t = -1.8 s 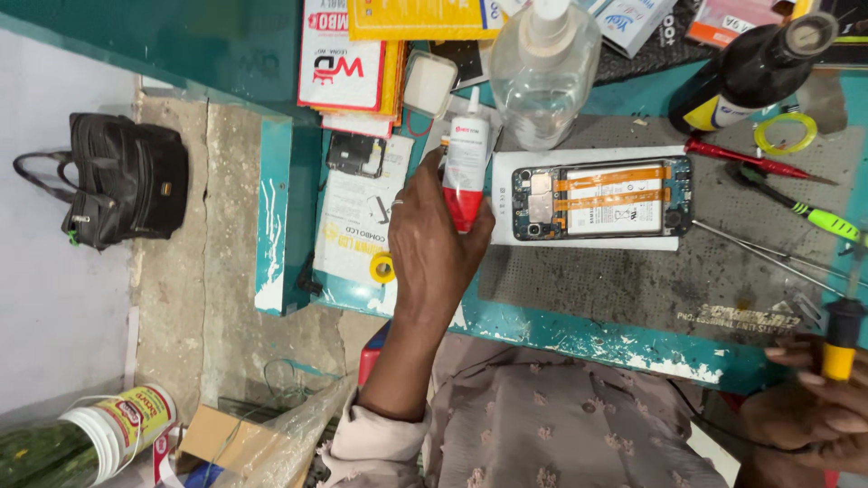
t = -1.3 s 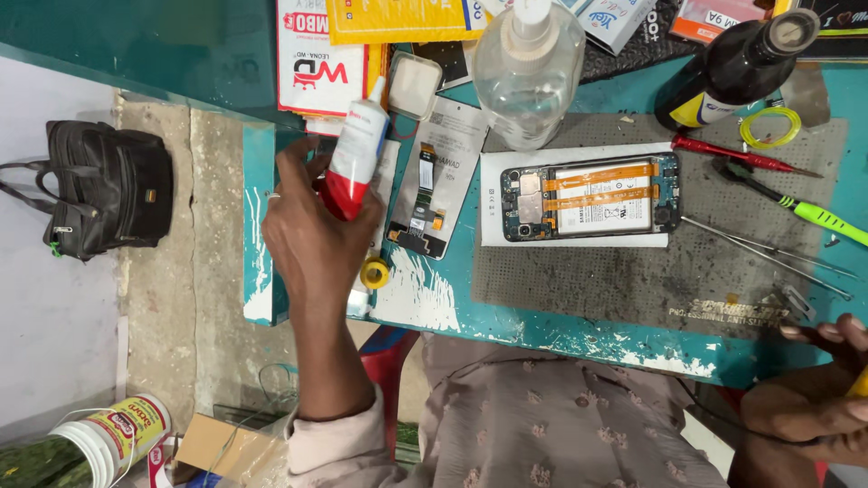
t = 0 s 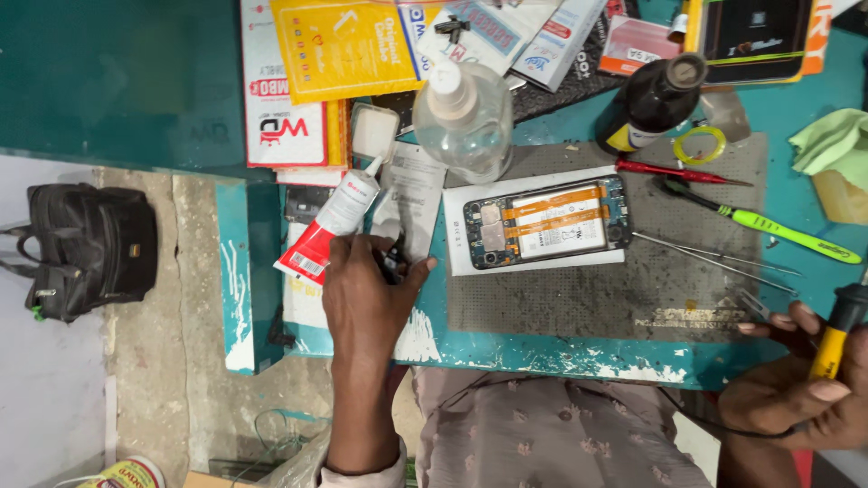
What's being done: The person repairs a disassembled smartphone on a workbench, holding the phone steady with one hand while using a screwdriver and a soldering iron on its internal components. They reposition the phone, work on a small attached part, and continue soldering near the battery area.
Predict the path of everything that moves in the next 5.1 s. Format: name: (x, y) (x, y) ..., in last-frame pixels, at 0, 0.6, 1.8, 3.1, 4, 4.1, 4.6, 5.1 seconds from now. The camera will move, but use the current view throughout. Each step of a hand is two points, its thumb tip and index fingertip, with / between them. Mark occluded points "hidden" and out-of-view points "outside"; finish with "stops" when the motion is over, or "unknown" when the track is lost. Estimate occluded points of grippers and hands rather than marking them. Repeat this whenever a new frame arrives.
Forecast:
yellow-handled soldering iron: (841, 323) (828, 313) (829, 306) (867, 325) (725, 321) (732, 315) (735, 307) (683, 278)
phone display panel with flex cable: (408, 206) (403, 218) (383, 236) (619, 322) (627, 310) (628, 308) (621, 301) (615, 301)
left hand: (431, 267)/(381, 248) (422, 267)/(362, 244) (393, 284)/(331, 241) (541, 277)/(551, 253) (556, 357)/(581, 333) (557, 353)/(583, 324) (549, 357)/(534, 332) (546, 350)/(535, 328)
right hand: (831, 393)/(859, 331) (813, 393)/(845, 335) (816, 383)/(845, 325) (867, 406)/outside (639, 349)/(705, 322) (637, 347)/(703, 317) (640, 343)/(707, 310) (617, 316)/(661, 283)

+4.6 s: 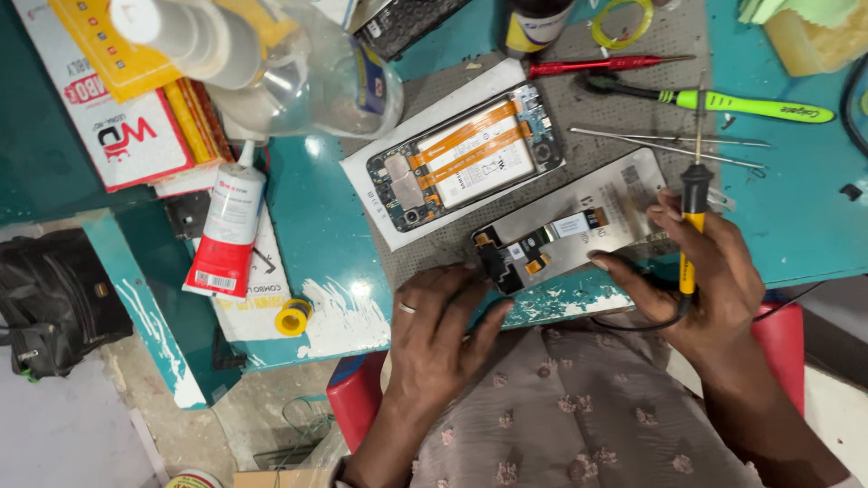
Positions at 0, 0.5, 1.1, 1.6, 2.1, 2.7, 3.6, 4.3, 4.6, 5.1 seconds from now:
yellow-handled soldering iron: (694, 197) (632, 179) (631, 204) (625, 217) (585, 200) (576, 195) (582, 199) (800, 222) (799, 224) (628, 293)
phone display panel with flex cable: (570, 224) (562, 225) (568, 223) (569, 224) (556, 240) (552, 239) (552, 243) (563, 237) stops
left hand: (510, 301)/(484, 282) (505, 294)/(487, 275) (520, 271)/(485, 237) (519, 273)/(493, 245) (507, 269)/(490, 256) (477, 271)/(465, 262) (462, 276)/(461, 264) (542, 297)/(547, 258) (550, 300)/(559, 251) (605, 362)/(597, 309)
right hand: (603, 260)/(664, 209) (574, 238)/(608, 192) (570, 262)/(614, 227) (556, 279)/(594, 241) (534, 277)/(562, 218) (532, 274)/(556, 215) (533, 274)/(559, 216) (701, 310)/(785, 250) (695, 318)/(782, 251) (609, 340)/(603, 276)

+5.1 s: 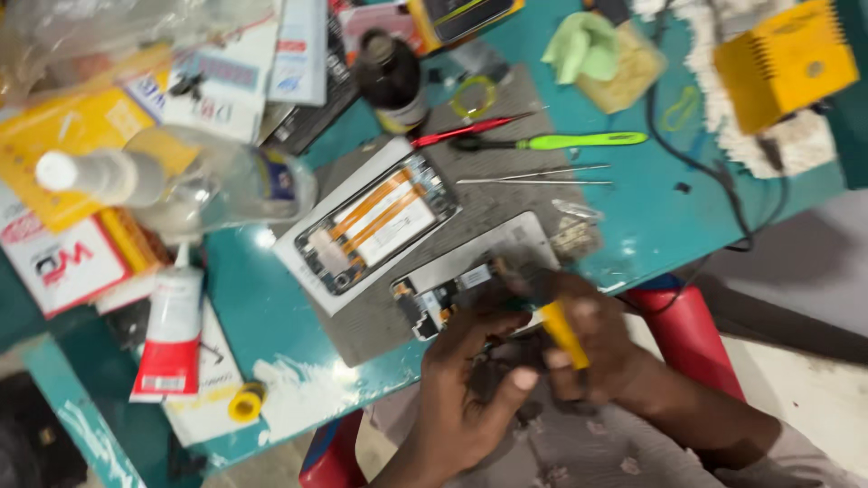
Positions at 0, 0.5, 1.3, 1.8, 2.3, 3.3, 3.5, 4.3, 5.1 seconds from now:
yellow-handled soldering iron: (545, 305) (394, 324) (449, 354) (502, 327) (502, 328) (502, 328) (488, 338) (379, 332) (382, 334)
small metal blade: (576, 210) (576, 210) (591, 197) hidden hidden (632, 70) (662, 53) (427, 291) (432, 289)
left hand: (532, 368)/(517, 323) (426, 357)/(438, 341) (459, 376)/(444, 350) (493, 356)/(480, 326) (493, 355)/(482, 329) (493, 355)/(488, 324) (483, 369)/(475, 343) (397, 353)/(428, 331) (399, 358)/(432, 337)
right hand: (546, 352)/(529, 296) (599, 243)/(615, 222) (613, 226)/(605, 207) (678, 97)/(689, 76) (643, 66)/(649, 52) (655, 59)/(659, 51) (700, 54)/(713, 43) (461, 313)/(446, 301) (483, 309)/(448, 296)

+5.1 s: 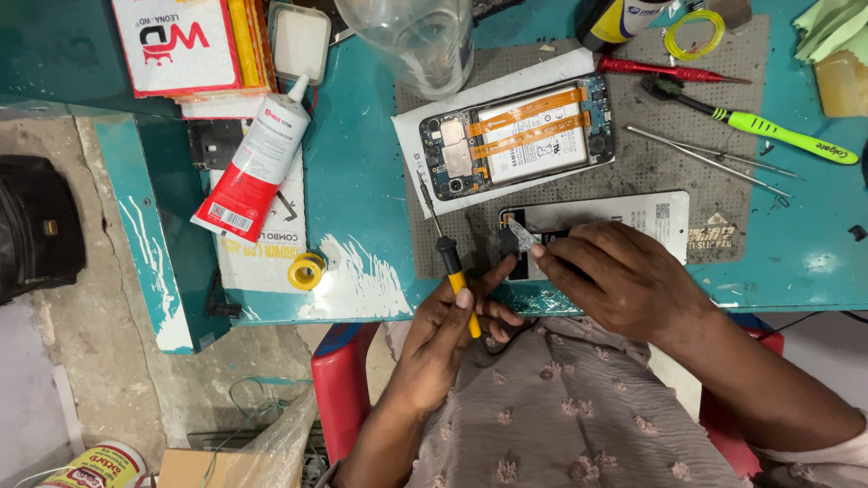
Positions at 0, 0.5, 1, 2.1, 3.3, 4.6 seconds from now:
yellow-handled soldering iron: (450, 260) (450, 261) (473, 273) (850, 226) (787, 255) (640, 345)
phone display panel with flex cable: (594, 220) (594, 220) (594, 220) (579, 237) (554, 253) (515, 266)
small metal blade: (522, 236) (533, 244) (814, 116) (806, 119) stops
left hand: (462, 291)/(497, 283) (461, 291)/(494, 293) (499, 311)/(513, 294) (673, 334)/(696, 227) (564, 329)/(576, 265) (493, 300)/(495, 273)
right hand: (566, 276)/(539, 249) (575, 270)/(560, 251) (855, 153)/(863, 150) outside/(859, 271) (822, 282)/(812, 257) (630, 331)/(651, 337)

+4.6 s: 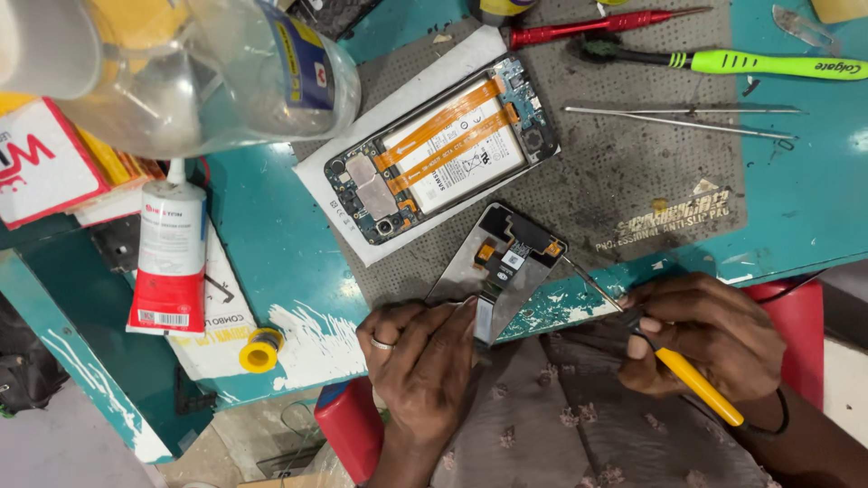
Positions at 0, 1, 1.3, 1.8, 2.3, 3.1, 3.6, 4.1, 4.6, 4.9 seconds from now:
yellow-handled soldering iron: (648, 339) (641, 336) (629, 329) (627, 327) (627, 329) (636, 333) (632, 340) (628, 354) (645, 369) (636, 363)
phone display panel with flex cable: (491, 278) (491, 284) (487, 283) (485, 282) (486, 281) (487, 280) (510, 267) (513, 276) stops
left hand: (476, 321)/(467, 297) (488, 320)/(476, 321) (484, 320)/(477, 318) (483, 319)/(475, 314) (480, 321)/(475, 314) (483, 321)/(490, 284) (512, 274)/(518, 253) (515, 289)/(517, 282) stops
right hand: (635, 325)/(660, 328) (624, 322)/(649, 322) (622, 316)/(638, 318) (619, 315)/(636, 323) (620, 317)/(633, 317) (624, 321)/(643, 324) (618, 342)/(640, 339) (625, 376)/(640, 352) (639, 377)/(654, 364) (638, 387)/(645, 354)

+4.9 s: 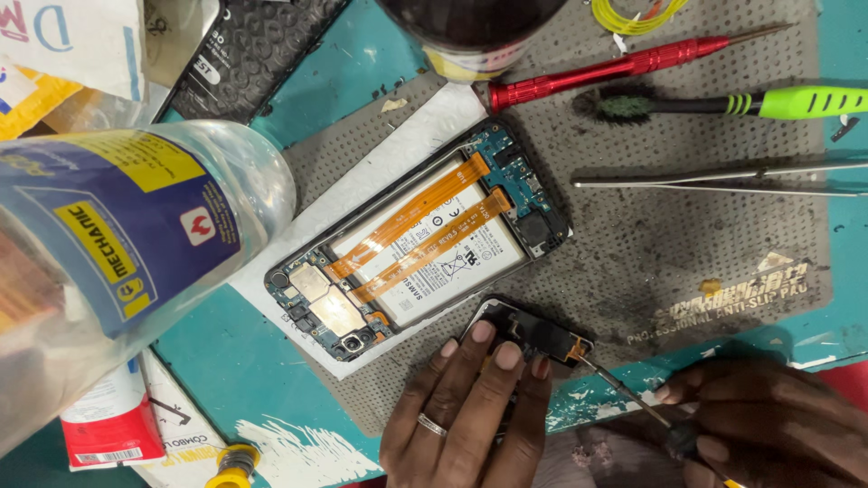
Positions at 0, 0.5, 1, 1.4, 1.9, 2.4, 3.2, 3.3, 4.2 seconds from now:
yellow-handled soldering iron: (684, 441) (675, 436) (670, 434) (666, 433) (669, 432) (658, 432) (659, 435) (659, 434) (649, 430)
left hand: (535, 382)/(538, 374) (535, 383)/(534, 374) (528, 381)/(530, 369) (521, 381)/(528, 366) (515, 357)/(523, 334) (510, 370)/(517, 346) (513, 367)/(513, 345) stops
right hand: (688, 469)/(696, 434) (670, 463)/(689, 437) (660, 452)/(693, 444) (653, 450)/(686, 443) (659, 452)/(690, 439) (648, 455)/(669, 442) (640, 454)/(672, 442) (643, 454)/(674, 442) (651, 458)/(668, 445)

